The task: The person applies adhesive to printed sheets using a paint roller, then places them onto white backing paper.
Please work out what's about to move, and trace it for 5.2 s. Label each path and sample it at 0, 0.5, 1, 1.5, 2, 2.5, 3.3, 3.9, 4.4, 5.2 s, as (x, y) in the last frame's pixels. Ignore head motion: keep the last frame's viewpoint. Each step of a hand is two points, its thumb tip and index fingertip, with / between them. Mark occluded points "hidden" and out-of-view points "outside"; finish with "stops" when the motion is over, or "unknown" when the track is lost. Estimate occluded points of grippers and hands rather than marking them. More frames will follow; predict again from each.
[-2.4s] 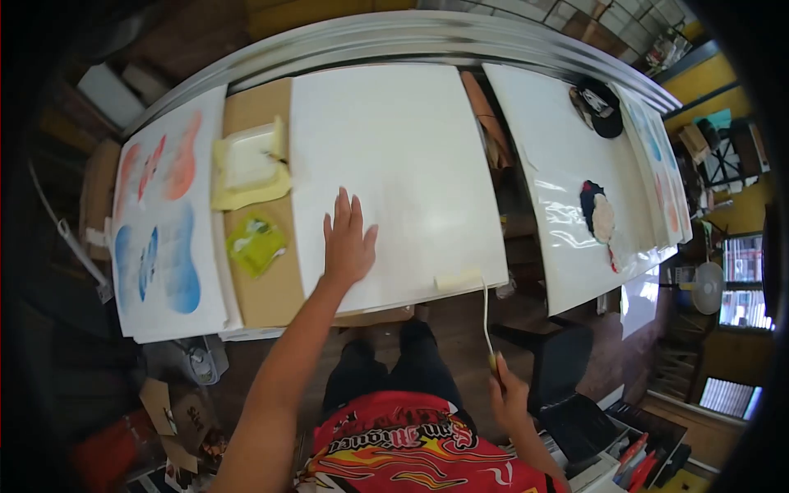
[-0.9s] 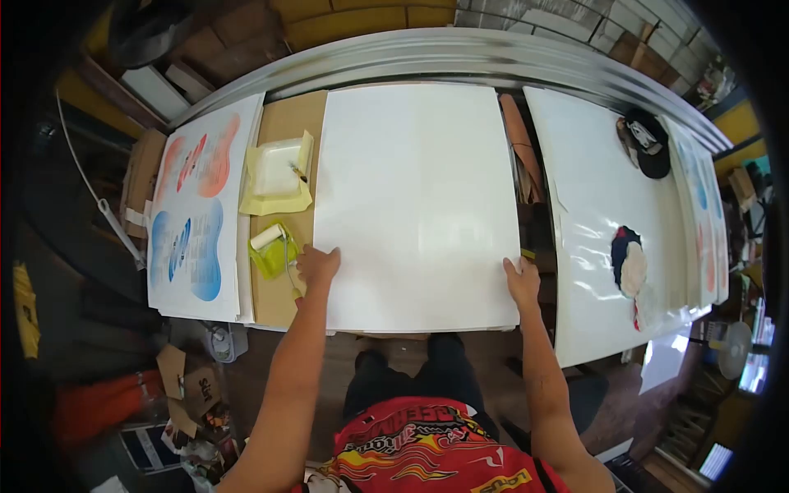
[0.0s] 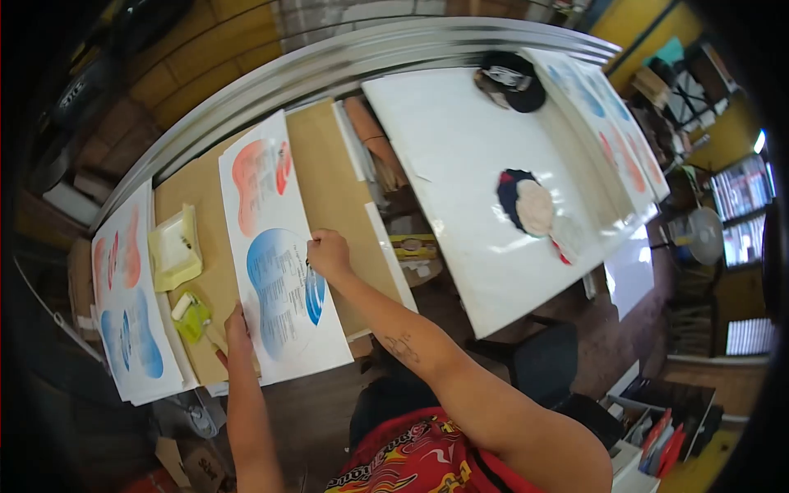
glossy sheet with red and blue print: (279, 246) (390, 247) (417, 205) (424, 178) (408, 175) (414, 210) (473, 174) (450, 183) (464, 177) (478, 198)
navy, pink and cream cloth pad: (526, 203) (526, 203) (489, 176) (455, 168) (425, 135) (533, 165) (492, 207) (451, 164) (496, 132) (511, 167)
left hand: (241, 302)/(250, 303) (302, 271)/(284, 259) (461, 252)/(452, 226) (472, 251)/(448, 226) (466, 249)/(446, 224) (360, 173)/(353, 179) (476, 246)/(459, 216) (477, 251)/(448, 228) (475, 252)/(448, 229) (469, 253)/(446, 225)
right hand: (315, 245)/(314, 242) (455, 283)/(476, 266) (495, 195)/(491, 178) (457, 181)/(444, 163) (429, 146)/(414, 133) (538, 160)/(536, 154) (488, 217)/(489, 208) (446, 170)/(448, 166) (490, 137)/(493, 134) (515, 171)/(513, 174)

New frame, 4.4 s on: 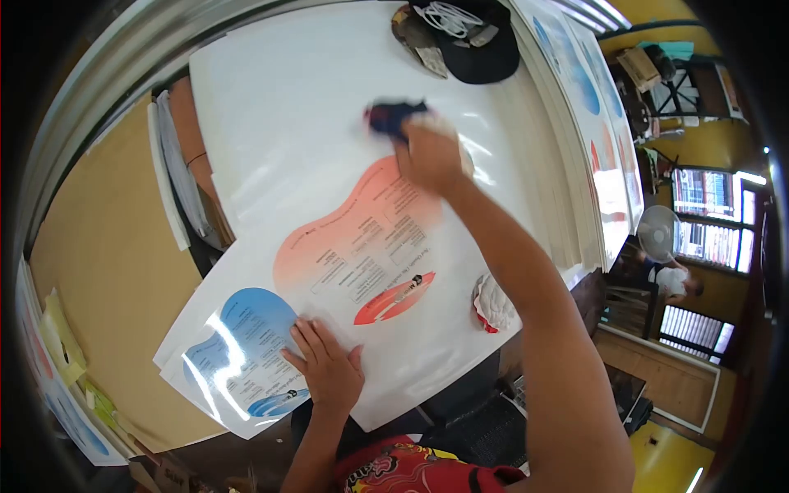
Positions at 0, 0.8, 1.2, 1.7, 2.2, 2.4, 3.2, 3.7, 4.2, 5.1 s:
glossy sheet with red and blue print: (320, 277) (322, 289) (331, 295) (286, 332) (343, 302) (373, 279) (367, 239) (363, 234) stops
navy, pink and cream cloth pad: (413, 129) (464, 209) (506, 375) (486, 454) (498, 438) (483, 408) (416, 92) (403, 66) (388, 105) (297, 46)
left hand: (356, 348)/(312, 323) (349, 344)/(309, 318) (342, 418)/(319, 395) (227, 410)/(230, 378) (236, 276)/(181, 230) (325, 335)/(295, 300) (337, 333)/(312, 300) (341, 342)/(311, 311) stops
right hand: (397, 141)/(406, 133) (435, 211)/(431, 213) (469, 358)/(470, 351) (477, 433)/(481, 431) (490, 419)/(495, 414) (453, 388)/(466, 376) (376, 91)/(387, 92) (368, 77)/(374, 76) (372, 134)/(376, 124) (269, 51)/(286, 48)

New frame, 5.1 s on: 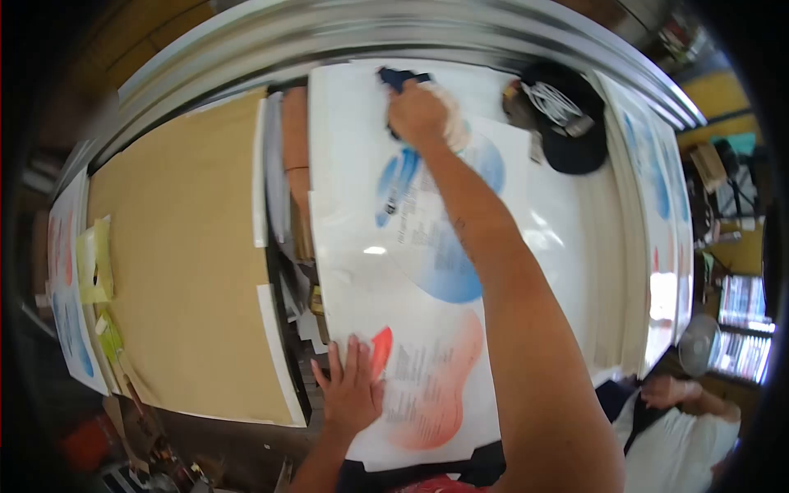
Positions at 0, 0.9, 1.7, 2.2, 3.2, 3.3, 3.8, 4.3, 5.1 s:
glossy sheet with red and blue print: (432, 290) (402, 305) (359, 272) (369, 283) (363, 285) (361, 289) (365, 272) (188, 243) (371, 262)
navy, pink and cream cloth pad: (419, 99) (518, 440) (397, 411) (460, 162) (368, 214) (393, 288) (412, 472) outside outside
left hand: (378, 382)/(360, 348) outside (390, 448)/(376, 421) (396, 430)/(383, 392) (409, 436)/(383, 392) (410, 437)/(383, 392) (295, 447)/(311, 437) (111, 479)/(108, 467) (334, 451)/(342, 443)
right hand: (391, 93)/(405, 95) (530, 432)/(519, 432) (386, 419)/(400, 408) (446, 163)/(458, 160) (336, 237)/(349, 225) (366, 308)/(372, 294) (433, 465)/(426, 453) outside outside

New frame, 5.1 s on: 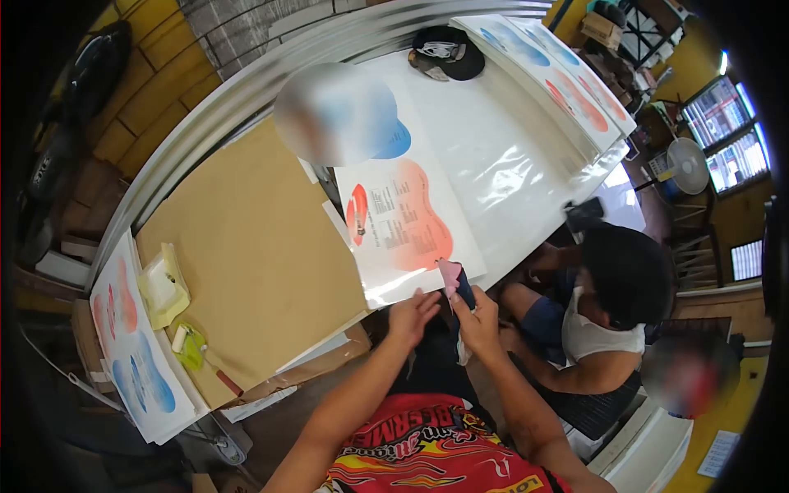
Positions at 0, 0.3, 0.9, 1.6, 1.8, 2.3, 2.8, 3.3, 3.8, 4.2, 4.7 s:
glossy sheet with red and blue print: (385, 185) (405, 174) (405, 174) (405, 174) (405, 174) (405, 174) (405, 174) (405, 174) (405, 174) (405, 174) (405, 164)
navy, pink and cream cloth pad: (456, 293) (484, 272) (505, 230) (462, 206) (428, 157) (374, 102) (334, 109) (373, 72) (380, 84) (446, 161) (479, 345)
left hand: (421, 291)/(424, 287) (453, 324)/(450, 321) (442, 224)/(439, 196) (441, 227)/(428, 194) (441, 223)/(428, 194) (439, 219)/(429, 198) (438, 219)/(426, 196) (439, 219)/(428, 196) (438, 220)/(427, 195) (441, 228)/(427, 195) (445, 260)/(404, 238)
right hand: (453, 295)/(459, 304) (485, 265)/(490, 274) (490, 227)/(495, 227) (448, 212)/(448, 203) (415, 155)/(413, 150) (360, 100)/(363, 97) (322, 109)/(324, 107) (360, 70)/(364, 68) (369, 80)/(374, 79) (430, 155)/(435, 152) (486, 332)/(491, 333)

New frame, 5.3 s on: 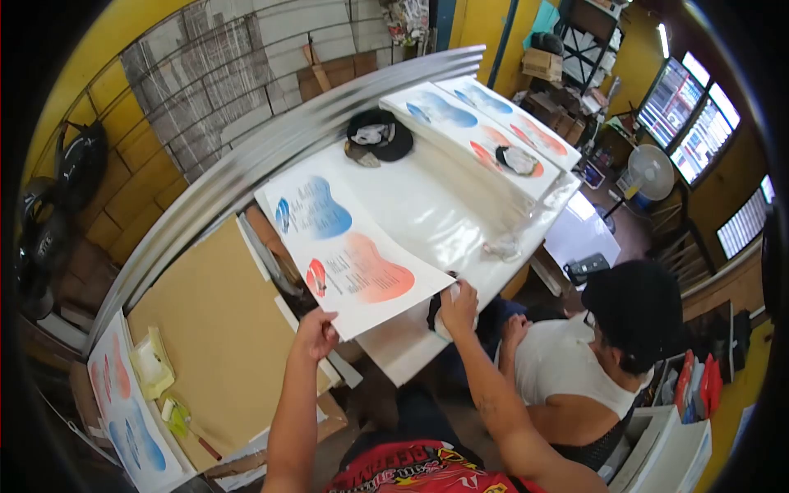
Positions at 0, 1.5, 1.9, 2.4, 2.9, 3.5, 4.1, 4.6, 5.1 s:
glossy sheet with red and blue print: (339, 246) (509, 122) (499, 112) (449, 120) (449, 120) hidden hidden hidden hidden
navy, pink and cream cloth pad: (446, 311) (437, 291) stops
left hand: (332, 313)/(339, 308) (392, 281)/(368, 257) (389, 287)/(368, 260) (362, 296)/(351, 278) (273, 476)/(271, 475) outside (171, 483)/(161, 463) (128, 460)/(125, 452) (140, 468)/(135, 461)
right hand: (443, 288)/(456, 284) (570, 164)/(569, 167) (557, 140)/(571, 137) (417, 249)/(418, 243) (347, 397)/(350, 399) (397, 474)/(415, 479) outside outside outside

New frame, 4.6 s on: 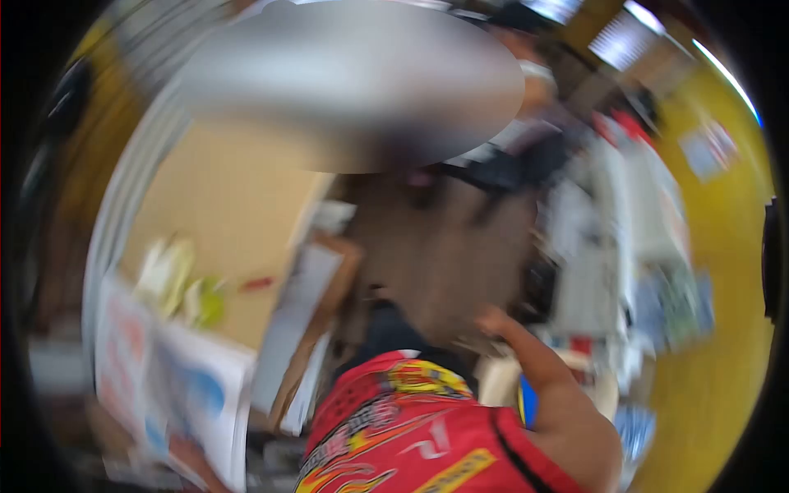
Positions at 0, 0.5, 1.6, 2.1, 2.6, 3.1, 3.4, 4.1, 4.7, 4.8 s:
navy, pink and cream cloth pad: (381, 71) (381, 71) (381, 71) (381, 71) (381, 71) (381, 71) (381, 71) (381, 71) (341, 71) (308, 82)
glossy sheet with red and blue print: (166, 382) (151, 354) hidden (176, 198) (252, 146) (262, 163) (236, 187) stops
left hand: (178, 431)/(171, 424) (193, 418)/(184, 417) unknown
right hand: (471, 325)/(476, 324) (563, 335)/(577, 332) (435, 276)/(435, 245) (298, 232)/(287, 224) (343, 123)/(336, 114) (290, 102)/(278, 89) (237, 184)/(221, 166) (264, 145)/(255, 132) (348, 77)/(346, 70) (319, 88)/(311, 78)

